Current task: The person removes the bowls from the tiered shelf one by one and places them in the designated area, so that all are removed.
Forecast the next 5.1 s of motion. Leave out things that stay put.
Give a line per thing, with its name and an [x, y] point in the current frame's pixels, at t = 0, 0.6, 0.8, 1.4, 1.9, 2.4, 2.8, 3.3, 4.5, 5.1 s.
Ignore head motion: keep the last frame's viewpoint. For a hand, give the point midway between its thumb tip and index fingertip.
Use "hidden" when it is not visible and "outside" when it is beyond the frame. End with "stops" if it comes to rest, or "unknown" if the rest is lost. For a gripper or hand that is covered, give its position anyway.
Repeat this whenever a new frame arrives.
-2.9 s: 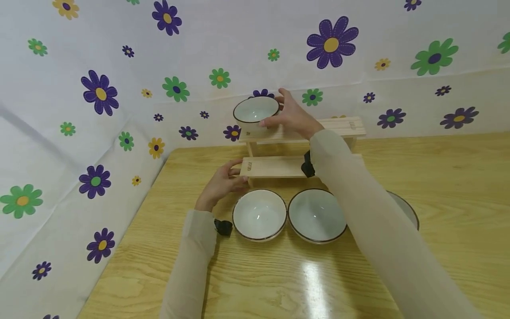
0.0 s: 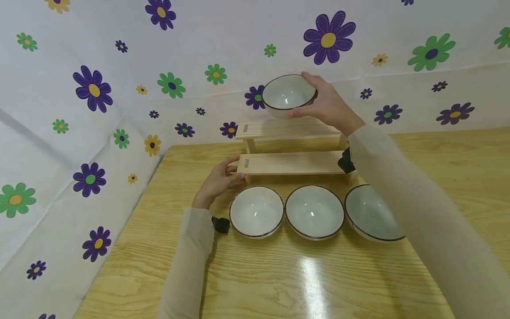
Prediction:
white bowl with brown rim: [289, 96] [299, 101] [301, 105] [317, 114] [335, 122] [350, 133] [364, 136] [381, 146] [427, 175] [450, 189]
right hand: [295, 95] [304, 98] [308, 103] [323, 114] [342, 124] [356, 133] [370, 138] [387, 148] [432, 178] [455, 196]

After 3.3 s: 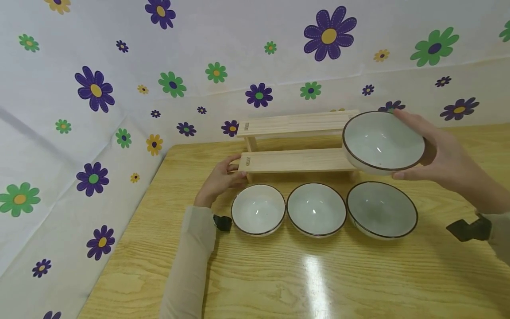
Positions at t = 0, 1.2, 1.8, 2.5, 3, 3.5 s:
white bowl with brown rim: [382, 143] [430, 172] [454, 186] [468, 197] [461, 210] hidden
right hand: [389, 145] [435, 175] [459, 193] [473, 197] [466, 205] unknown

